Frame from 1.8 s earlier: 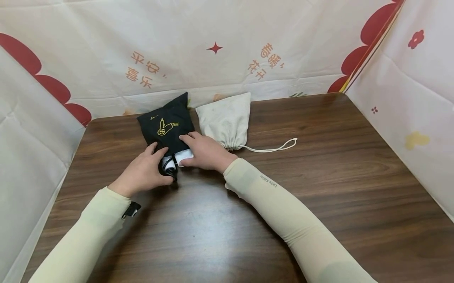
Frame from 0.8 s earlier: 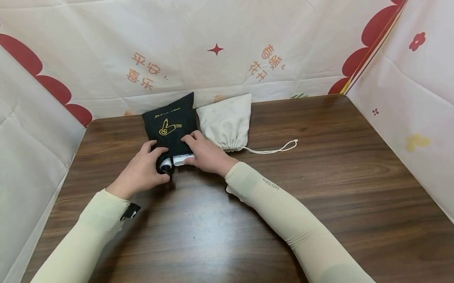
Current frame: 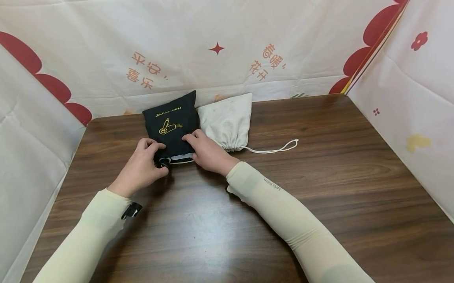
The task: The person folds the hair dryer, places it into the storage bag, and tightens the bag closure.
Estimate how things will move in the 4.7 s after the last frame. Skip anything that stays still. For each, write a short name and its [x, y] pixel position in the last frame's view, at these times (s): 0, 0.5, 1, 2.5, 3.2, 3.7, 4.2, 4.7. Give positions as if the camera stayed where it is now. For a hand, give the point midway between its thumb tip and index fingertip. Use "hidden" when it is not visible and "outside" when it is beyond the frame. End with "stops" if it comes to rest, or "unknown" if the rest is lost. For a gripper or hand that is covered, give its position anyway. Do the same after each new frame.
left hand: [172, 158] [172, 154] [170, 153] [175, 153] [177, 152] [173, 152] [169, 150] [164, 152]
right hand: [195, 146] [195, 145] [198, 142] [194, 145] [196, 144] [196, 144] [197, 144] [207, 150]

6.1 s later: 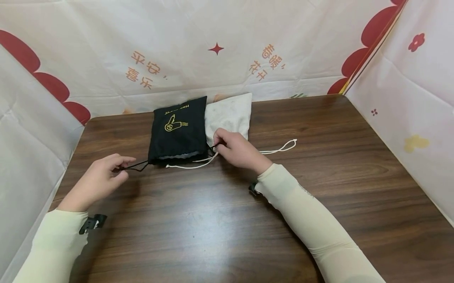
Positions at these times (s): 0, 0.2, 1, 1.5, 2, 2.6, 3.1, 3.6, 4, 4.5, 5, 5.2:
left hand: [139, 166] [135, 167] [156, 176] [154, 169] [156, 169] [156, 166] [146, 170] [137, 174] [131, 174] [126, 173] [119, 172] [117, 171]
right hand: [225, 145] [224, 141] [234, 149] [240, 151] [237, 150] [236, 148] [241, 151] [248, 150] [251, 150] [257, 150] [263, 150] [269, 149]

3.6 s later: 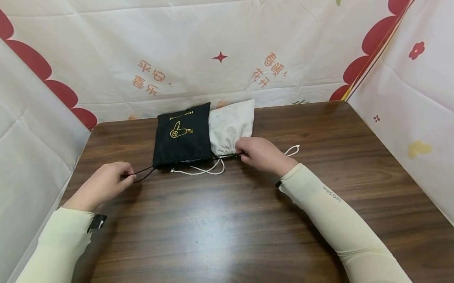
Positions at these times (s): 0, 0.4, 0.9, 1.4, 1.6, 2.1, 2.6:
left hand: [141, 179] [135, 178] [131, 177] [124, 176] [122, 175] [114, 171] [109, 171]
right hand: [250, 155] [254, 155] [259, 155] [266, 155] [272, 154] [280, 151] [288, 149]

